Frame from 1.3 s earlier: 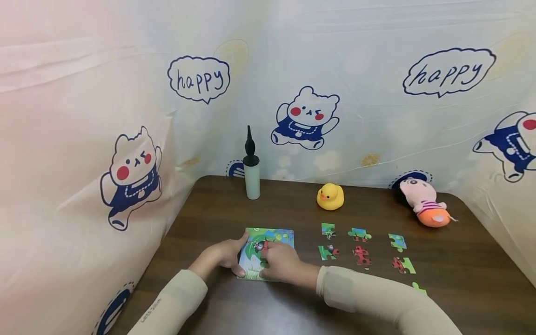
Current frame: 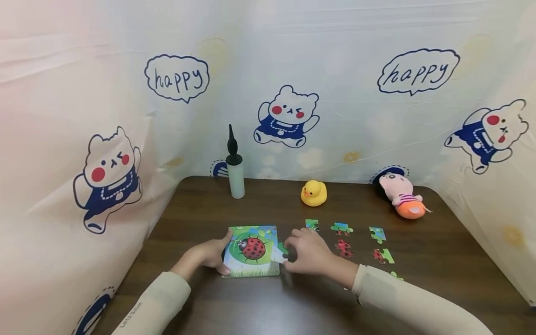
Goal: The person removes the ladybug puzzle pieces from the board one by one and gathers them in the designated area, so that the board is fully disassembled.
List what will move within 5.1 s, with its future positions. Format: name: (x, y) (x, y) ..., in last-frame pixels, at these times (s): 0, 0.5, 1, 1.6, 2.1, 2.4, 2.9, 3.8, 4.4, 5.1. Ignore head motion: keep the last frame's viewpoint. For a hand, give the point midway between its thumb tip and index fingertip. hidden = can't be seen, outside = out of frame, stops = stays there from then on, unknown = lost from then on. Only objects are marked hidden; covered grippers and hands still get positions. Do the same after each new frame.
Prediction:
white and green corner puzzle piece: (280, 254) (309, 270) (315, 276) stops
left hand: (223, 251) (224, 251) (225, 250) (280, 253) (294, 259) (294, 258) (295, 257) (309, 275) (301, 230) (307, 231)
right hand: (277, 258) (306, 274) (315, 278) (311, 259) (312, 265) (312, 264) (312, 263) (319, 259) (313, 232) (335, 233)

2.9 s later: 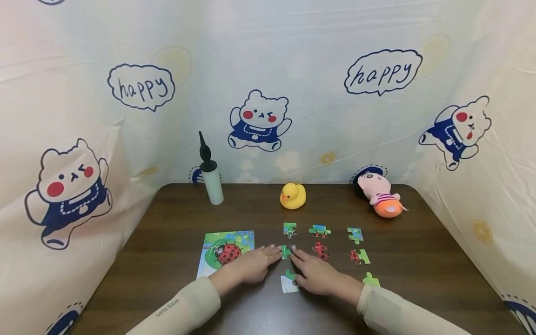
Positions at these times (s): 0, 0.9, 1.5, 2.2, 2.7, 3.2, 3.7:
left hand: (269, 262) (282, 280) (277, 235) (284, 235) (285, 243) (290, 249) unknown
right hand: (286, 267) (292, 263) (290, 236) (311, 236) (340, 232) (343, 235) unknown

